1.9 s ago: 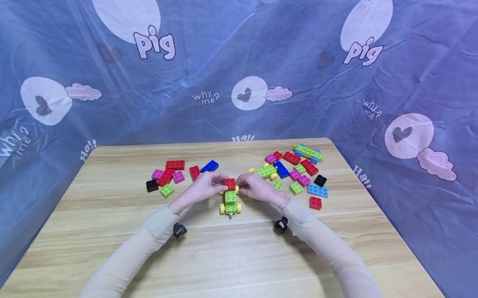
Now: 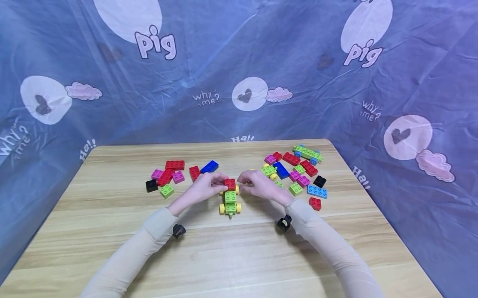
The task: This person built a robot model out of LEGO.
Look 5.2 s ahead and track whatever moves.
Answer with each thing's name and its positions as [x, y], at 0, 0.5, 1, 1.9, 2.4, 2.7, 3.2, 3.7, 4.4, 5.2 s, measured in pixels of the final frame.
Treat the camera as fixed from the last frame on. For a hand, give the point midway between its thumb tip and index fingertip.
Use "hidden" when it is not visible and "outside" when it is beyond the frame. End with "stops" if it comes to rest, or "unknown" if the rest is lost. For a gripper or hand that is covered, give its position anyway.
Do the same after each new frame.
small red square brick: [229, 183] [230, 182] [229, 183] [229, 182] [228, 182] [227, 182] [228, 181] [227, 179] [228, 173] [230, 167]
yellow-wheeled green car base with green brick: [230, 201] [230, 201] [230, 201] [230, 201] [229, 200] [228, 199] [229, 199] [228, 196] [228, 190] [229, 184]
flat green car base with yellow wheels: [267, 171] [260, 175] [261, 174] [256, 177] [254, 181] [253, 186] [253, 188] [250, 192] [251, 195] [251, 196]
left hand: [232, 184] [232, 184] [232, 184] [232, 184] [231, 183] [229, 182] [230, 182] [229, 179] [230, 173] [232, 167]
right hand: [244, 187] [254, 175] [263, 175] [258, 177] [253, 179] [251, 179] [253, 178] [255, 182] [258, 186] [259, 186]

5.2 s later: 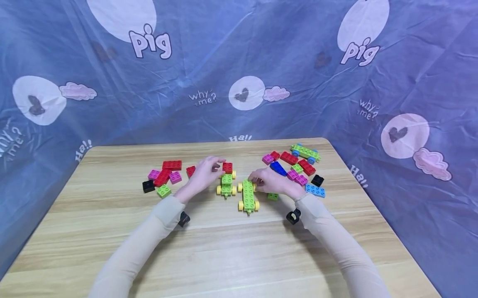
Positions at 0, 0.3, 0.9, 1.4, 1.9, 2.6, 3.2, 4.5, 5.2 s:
small red square brick: [227, 167] [227, 168] [228, 162] [229, 158] stops
yellow-wheeled green car base with green brick: [226, 184] [227, 184] [226, 178] [227, 173] stops
flat green car base with yellow wheels: [248, 196] [248, 196] [248, 197] [246, 198] [244, 198] [242, 200] [240, 200] [229, 203] [225, 204]
left hand: [229, 167] [230, 173] [229, 167] [229, 163] [229, 162] [227, 166] [226, 181] [227, 195] [225, 193]
right hand: [256, 186] [256, 186] [255, 187] [252, 189] [250, 189] [249, 190] [247, 191] [235, 193] [232, 194]

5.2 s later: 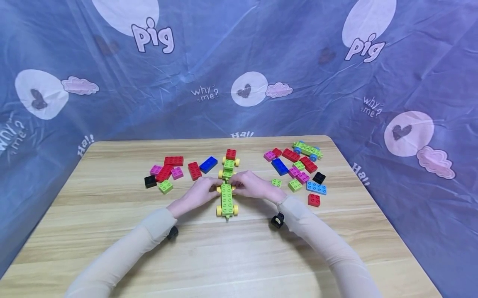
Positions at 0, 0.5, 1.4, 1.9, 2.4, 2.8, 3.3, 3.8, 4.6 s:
small magenta square brick: [270, 156] [270, 156] [268, 156] [261, 162] [257, 166] [253, 169] [248, 172] [241, 176] [233, 186]
right hand: [233, 190] [247, 178] [272, 158] [266, 161] [262, 167] [256, 171] [251, 174] [245, 178] [237, 188]

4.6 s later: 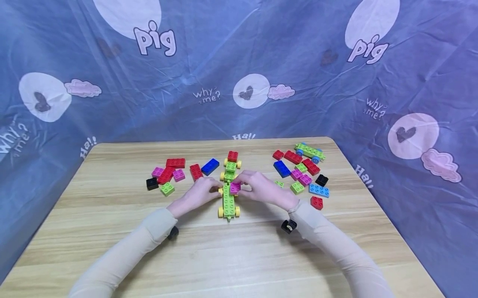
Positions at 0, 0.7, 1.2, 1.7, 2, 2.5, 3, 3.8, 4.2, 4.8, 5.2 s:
right hand: [239, 190] [233, 193] [232, 194] [232, 194] [231, 194] [231, 194] [231, 193] [234, 193] [234, 193] [238, 191] [263, 182]

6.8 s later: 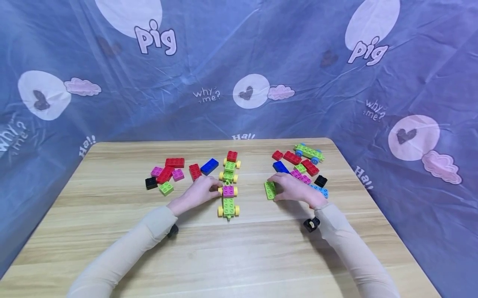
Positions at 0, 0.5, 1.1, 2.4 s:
lime green rectangular plate: [270, 190] [268, 191] [254, 189] [231, 195]
right hand: [275, 192] [273, 193] [260, 191] [236, 197]

